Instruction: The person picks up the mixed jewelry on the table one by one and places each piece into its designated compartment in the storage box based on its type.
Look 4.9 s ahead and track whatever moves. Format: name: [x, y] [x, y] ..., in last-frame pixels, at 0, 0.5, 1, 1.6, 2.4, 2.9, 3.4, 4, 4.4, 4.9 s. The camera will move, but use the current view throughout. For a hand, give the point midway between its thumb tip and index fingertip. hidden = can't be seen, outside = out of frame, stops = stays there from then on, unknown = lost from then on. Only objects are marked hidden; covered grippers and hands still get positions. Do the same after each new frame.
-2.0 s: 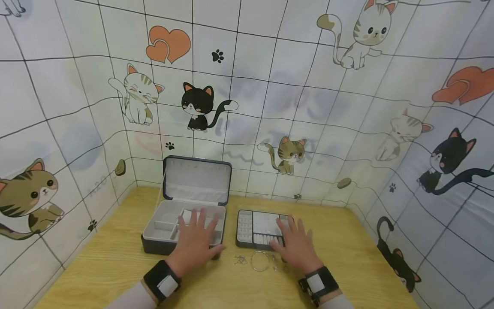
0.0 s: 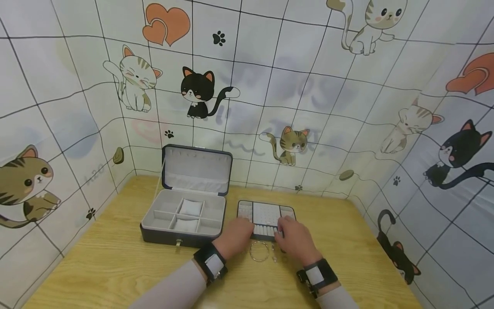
black ring: hidden hidden hidden hidden hidden [269, 230] [262, 226] [258, 227] stops
right hand: [281, 234] [286, 246] [284, 248] [283, 248] [285, 244] [272, 235] [265, 228] [260, 228] stops

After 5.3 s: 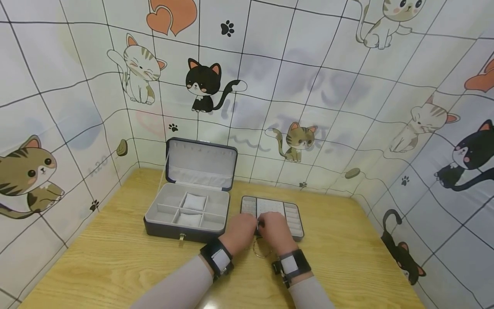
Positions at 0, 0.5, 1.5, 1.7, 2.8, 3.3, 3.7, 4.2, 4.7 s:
right hand: [262, 227] [264, 228] [263, 228] [264, 226] [264, 225] [264, 225] [262, 226] [266, 222] [279, 215]

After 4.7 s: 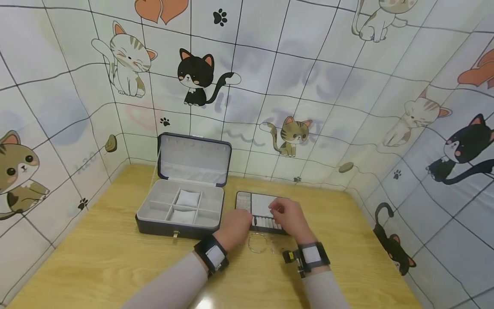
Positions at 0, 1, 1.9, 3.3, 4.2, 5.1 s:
thin silver ring: hidden hidden hidden hidden [274, 219] [263, 217]
right hand: [274, 211] [291, 244] [292, 249] [295, 243] [276, 230] [265, 218]

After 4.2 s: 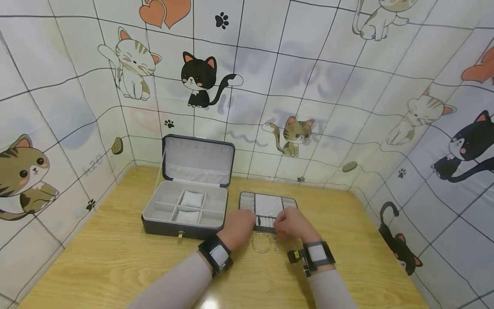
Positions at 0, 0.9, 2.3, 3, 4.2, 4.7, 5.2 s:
thin silver ring: [277, 219] [266, 217] stops
right hand: [279, 230] [268, 218] [266, 218] stops

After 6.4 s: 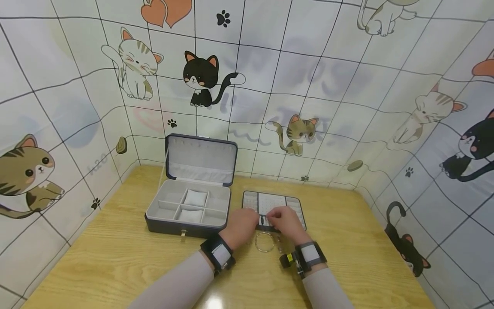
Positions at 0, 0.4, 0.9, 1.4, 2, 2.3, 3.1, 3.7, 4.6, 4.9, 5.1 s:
small stud earring: hidden hidden hidden hidden [277, 240] hidden hidden hidden [278, 223] [278, 218] [279, 215]
right hand: [270, 218] [271, 218] [271, 220] [274, 227] [279, 237] [280, 240] [285, 237] [283, 242] [282, 226] [283, 221] [284, 219]

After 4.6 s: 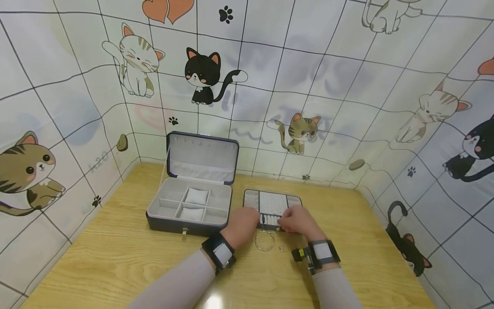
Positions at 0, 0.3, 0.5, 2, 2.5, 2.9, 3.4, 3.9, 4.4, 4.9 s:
small stud earring: [279, 221] [280, 217] [281, 214] [284, 210] stops
right hand: [284, 225] [284, 220] [286, 218] [289, 211] stops

